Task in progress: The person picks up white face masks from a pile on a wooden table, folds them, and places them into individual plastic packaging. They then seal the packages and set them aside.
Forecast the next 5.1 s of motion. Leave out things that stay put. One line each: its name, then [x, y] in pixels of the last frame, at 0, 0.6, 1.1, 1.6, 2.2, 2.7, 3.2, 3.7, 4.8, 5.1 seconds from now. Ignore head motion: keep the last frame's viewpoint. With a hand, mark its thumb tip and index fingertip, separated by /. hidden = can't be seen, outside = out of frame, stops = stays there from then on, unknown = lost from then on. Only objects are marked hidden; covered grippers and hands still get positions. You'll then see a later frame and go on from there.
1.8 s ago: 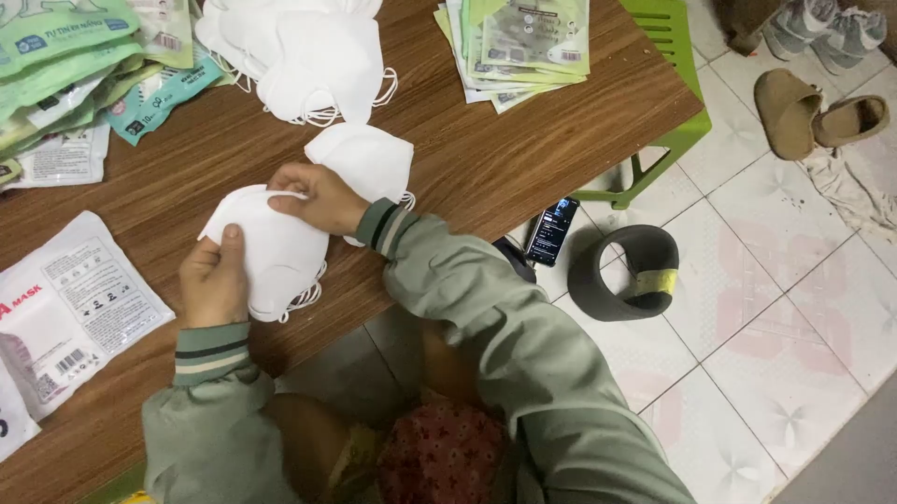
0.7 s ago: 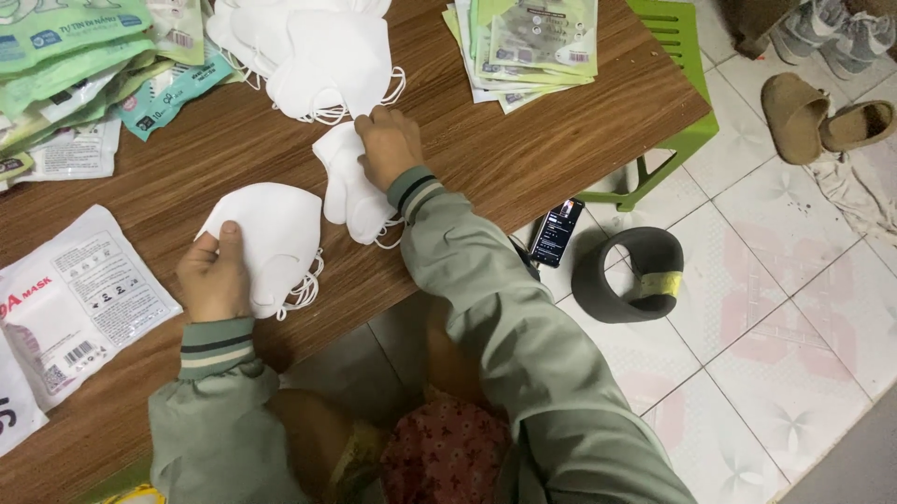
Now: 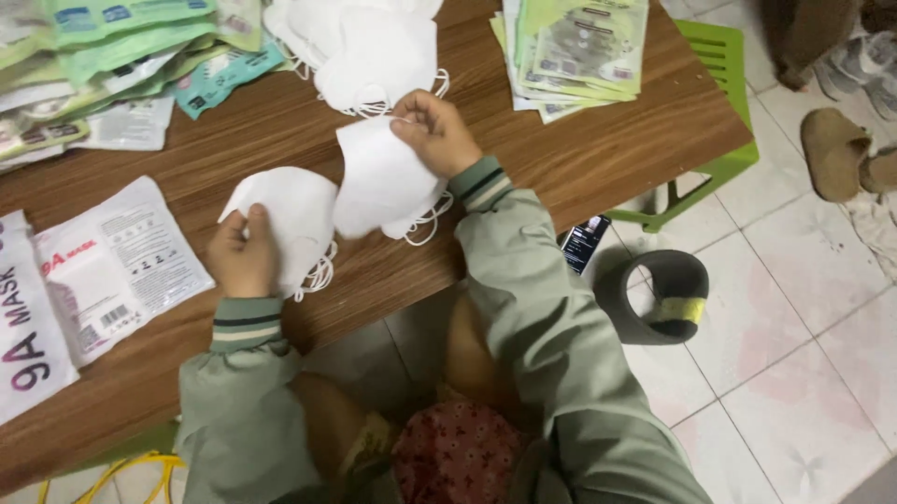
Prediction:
stack of white face masks: [287, 227] [311, 240] [319, 239] [311, 234] [312, 235] [304, 233] [303, 230] [307, 232] [306, 229] [286, 225]
white folded face mask: [378, 175] [330, 238] [336, 237] hidden hidden hidden hidden hidden hidden hidden
white folded face mask: hidden [409, 161] [409, 161] [395, 165] [394, 165] [388, 162] [350, 203] [324, 226] hidden hidden
white folded face mask: hidden hidden hidden hidden hidden hidden [410, 157] [410, 157] [395, 171] [379, 164]
left hand: [255, 206]/[270, 214] [290, 211]/[299, 213] [295, 211]/[301, 213] [282, 209]/[287, 208] [283, 210]/[290, 211] [274, 204]/[282, 206] [278, 204]/[285, 204] [282, 209]/[282, 210] [275, 205]/[279, 205] [256, 202]/[261, 239]
right hand: [392, 123]/[393, 118] [325, 184]/[324, 173] [327, 183]/[327, 177] [400, 169]/[418, 126] [402, 167]/[420, 141] [405, 120]/[404, 112] [359, 162]/[361, 156] [331, 176]/[336, 169] [405, 143]/[403, 134] [388, 132]/[392, 127]

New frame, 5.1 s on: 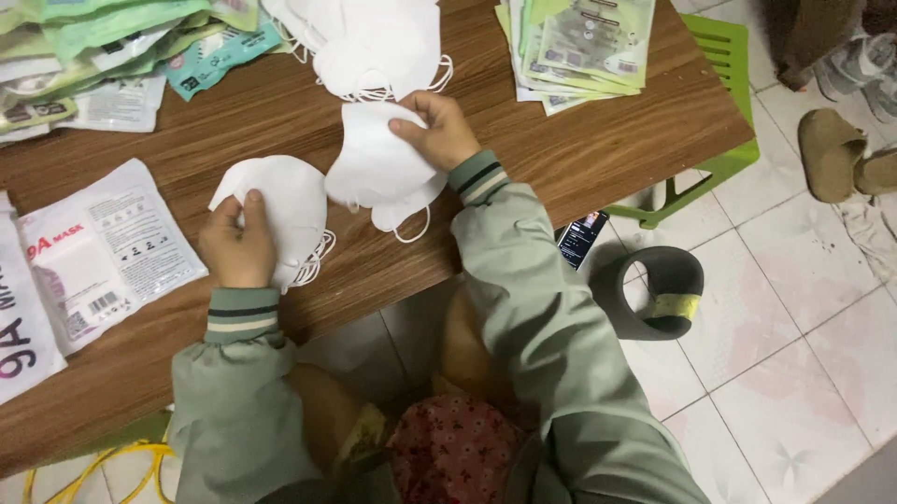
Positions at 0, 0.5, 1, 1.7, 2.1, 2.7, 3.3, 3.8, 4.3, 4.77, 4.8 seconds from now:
stack of white face masks: [280, 217] [307, 226] [303, 220] [306, 222] [306, 223] [290, 216] [304, 223] [310, 225] stops
white folded face mask: [378, 157] [336, 219] hidden hidden hidden hidden hidden hidden hidden hidden hidden
white folded face mask: hidden [411, 154] [411, 154] [400, 155] [397, 155] [381, 136] [337, 210] [326, 217] hidden hidden hidden
left hand: [249, 193]/[255, 231] [285, 194]/[297, 198] [275, 194]/[276, 195] [276, 194]/[282, 195] [277, 195]/[284, 198] [261, 192]/[271, 210] [282, 193]/[285, 194] [290, 188]/[296, 190] [291, 196]/[296, 194] [287, 196]/[277, 195] [287, 196]/[277, 195]
right hand: [388, 123]/[392, 118] [335, 175]/[337, 165] [371, 154]/[376, 141] [398, 166]/[418, 126] [402, 163]/[417, 129] [398, 96]/[400, 93] [340, 157]/[338, 151] [333, 166]/[335, 160] [399, 163]/[413, 115] [403, 155]/[413, 123] [406, 152]/[414, 125]

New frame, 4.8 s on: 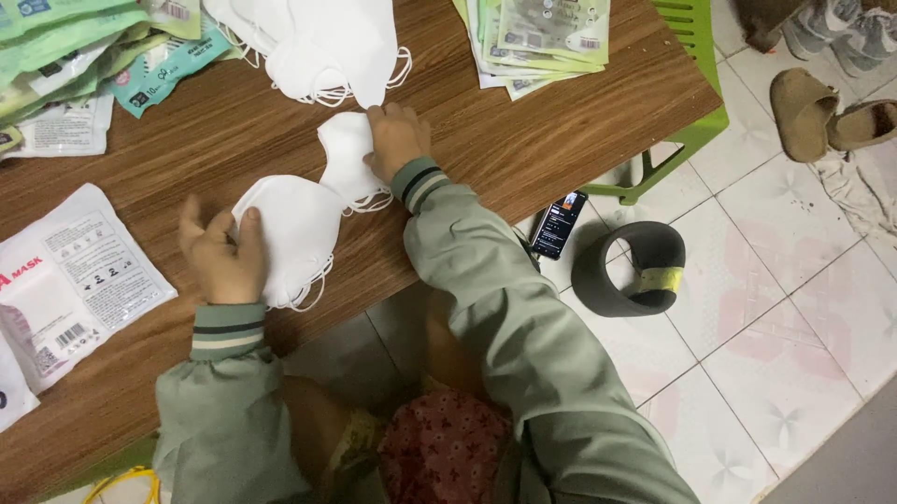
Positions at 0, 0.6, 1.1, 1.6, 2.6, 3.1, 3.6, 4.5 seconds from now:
stack of white face masks: [283, 238] [265, 235] [258, 231] [260, 233] [272, 236] [279, 232] [277, 231] [260, 239]
white folded face mask: [353, 154] [320, 134] [350, 176] [349, 177] [287, 224] hidden hidden hidden
white folded face mask: hidden hidden hidden hidden [237, 203] [237, 203] [237, 203] [353, 180]
left hand: [249, 209]/[239, 208] [222, 212]/[225, 246] [212, 213]/[210, 249] [216, 214]/[215, 248] [251, 205]/[256, 198] [239, 213]/[247, 207] [231, 216]/[240, 211] [234, 234]/[217, 210]
right hand: [369, 152]/[375, 123] [351, 96]/[352, 97] [370, 154]/[378, 138] [375, 155]/[375, 151] [291, 190]/[280, 162] [285, 236]/[273, 222] [290, 192]/[287, 171] [368, 166]/[380, 139]

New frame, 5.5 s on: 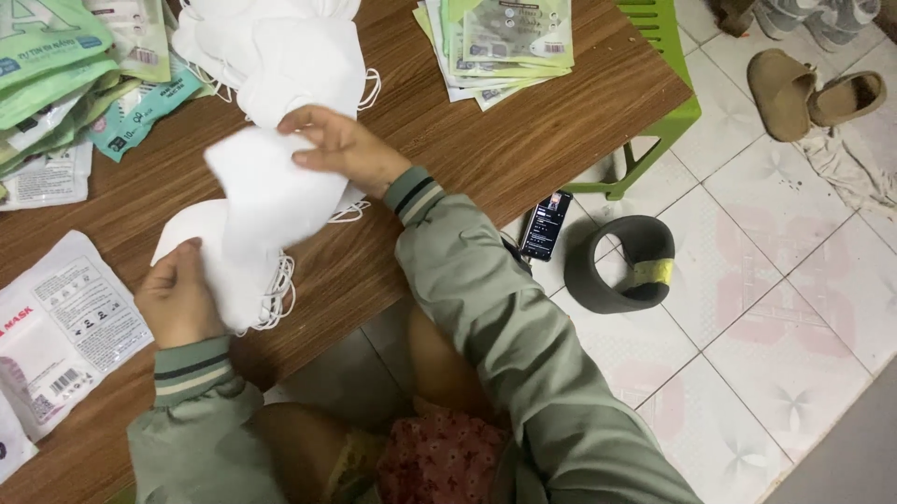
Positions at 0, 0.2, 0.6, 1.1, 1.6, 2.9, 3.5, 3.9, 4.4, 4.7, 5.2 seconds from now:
stack of white face masks: [221, 266] [242, 264] [249, 265] [252, 259] [254, 261] [262, 267] [265, 263] [264, 265] [255, 268] [258, 258] [254, 257]
white folded face mask: [273, 193] [253, 253] [258, 263] hidden hidden hidden hidden hidden hidden hidden hidden
white folded face mask: hidden [344, 166] [344, 166] [344, 166] [333, 172] [286, 252] hidden hidden hidden hidden hidden
white folded face mask: hidden hidden hidden hidden hidden [328, 171] [335, 174] [328, 164] [255, 237] [256, 249] hidden
left hand: [189, 246]/[197, 241] [171, 236]/[199, 248] [211, 243]/[220, 241] [209, 241]/[219, 243] [209, 241]/[219, 242] [232, 237]/[246, 243] [224, 243]/[226, 246] [220, 242]/[226, 245] [199, 239]/[212, 232] stops
right hand: [293, 162]/[280, 131] [264, 212]/[247, 186] [261, 229]/[237, 203] [346, 170]/[358, 118] [350, 166]/[355, 141] [271, 232]/[268, 230] [356, 164]/[377, 134] [352, 145]/[361, 142] [276, 206]/[266, 176] [273, 214]/[265, 184] [262, 230]/[248, 185]

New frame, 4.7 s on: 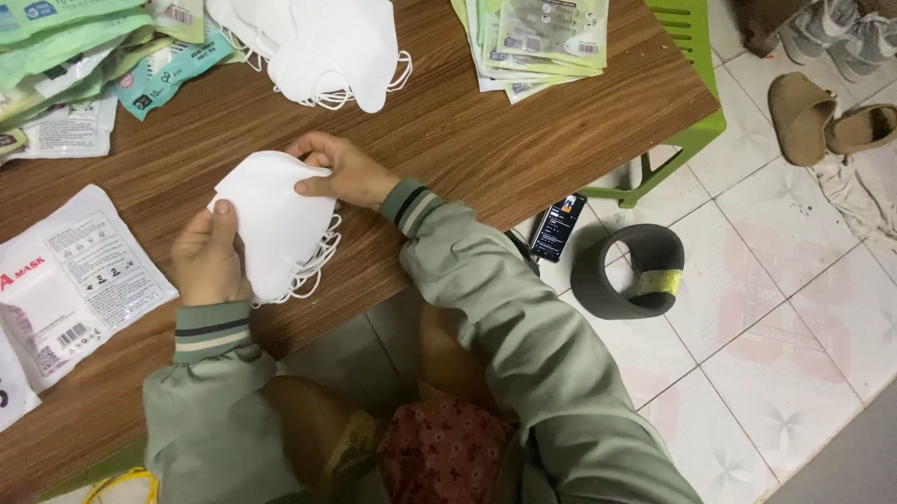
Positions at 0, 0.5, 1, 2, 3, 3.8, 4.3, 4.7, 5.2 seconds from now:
stack of white face masks: [273, 230] [269, 228] [274, 230] [191, 214] [264, 230] [272, 225] [257, 227] [278, 234] [272, 231]
small stack of white face masks: hidden hidden hidden [287, 235] [359, 175] stops
white folded face mask: hidden hidden hidden hidden [367, 170] [363, 171] [286, 214] [285, 233] hidden
left hand: [225, 202]/[236, 199] [220, 202]/[233, 199] [223, 203]/[217, 181] [158, 217]/[143, 207] [230, 212]/[228, 198] [240, 203]/[242, 193] [215, 199]/[233, 199] [249, 209]/[252, 204] [240, 209]/[242, 206]
right hand: [292, 187]/[286, 157] [281, 201]/[270, 156] [282, 210]/[281, 174] [259, 264]/[250, 242] [362, 166]/[370, 110] [363, 164]/[357, 110] [292, 177]/[289, 161] [280, 190]/[286, 179] [356, 154]/[372, 102]

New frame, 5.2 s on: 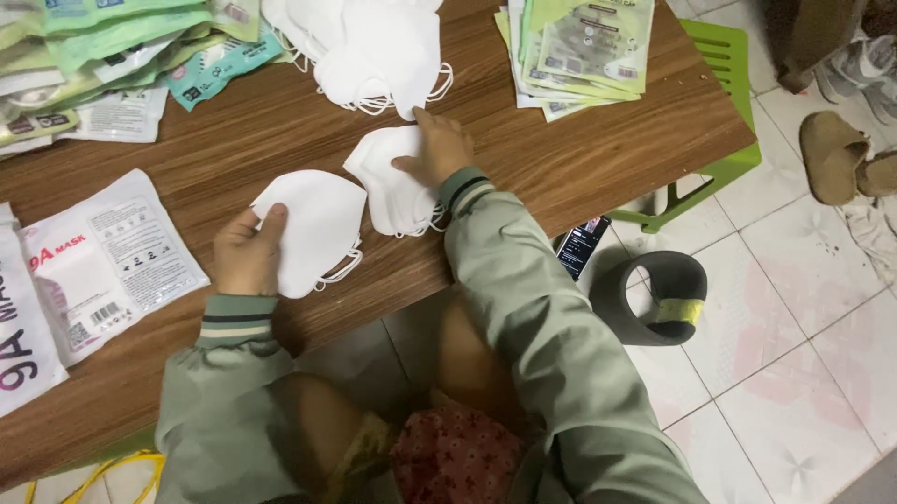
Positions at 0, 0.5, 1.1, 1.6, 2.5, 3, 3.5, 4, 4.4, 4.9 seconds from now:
stack of white face masks: [308, 228] [307, 229] [275, 221] [313, 225] [309, 229] [310, 234] [302, 233] [311, 242] [317, 233] [318, 233]
white folded face mask: [398, 176] [396, 176] [344, 174] [323, 219] hidden hidden hidden hidden hidden hidden
white folded face mask: hidden hidden hidden [402, 174] [402, 174] [406, 179] [381, 150] [321, 206] [322, 216] [316, 232]
left hand: [282, 204]/[282, 202] [264, 193]/[277, 195] [236, 197]/[251, 228] [271, 194]/[293, 199] [272, 200]/[282, 200] [272, 201]/[283, 203] [261, 205]/[267, 242] [269, 198]/[284, 197] [265, 196]/[281, 198] [249, 199]/[287, 200]
right hand: [395, 160]/[415, 111] [400, 141]/[405, 120] [361, 121]/[366, 120] [328, 163]/[329, 162] [401, 162]/[422, 121] [404, 169]/[419, 124] [392, 117]/[394, 113] [331, 170]/[334, 169] [334, 160]/[336, 167] [326, 181]/[327, 181]

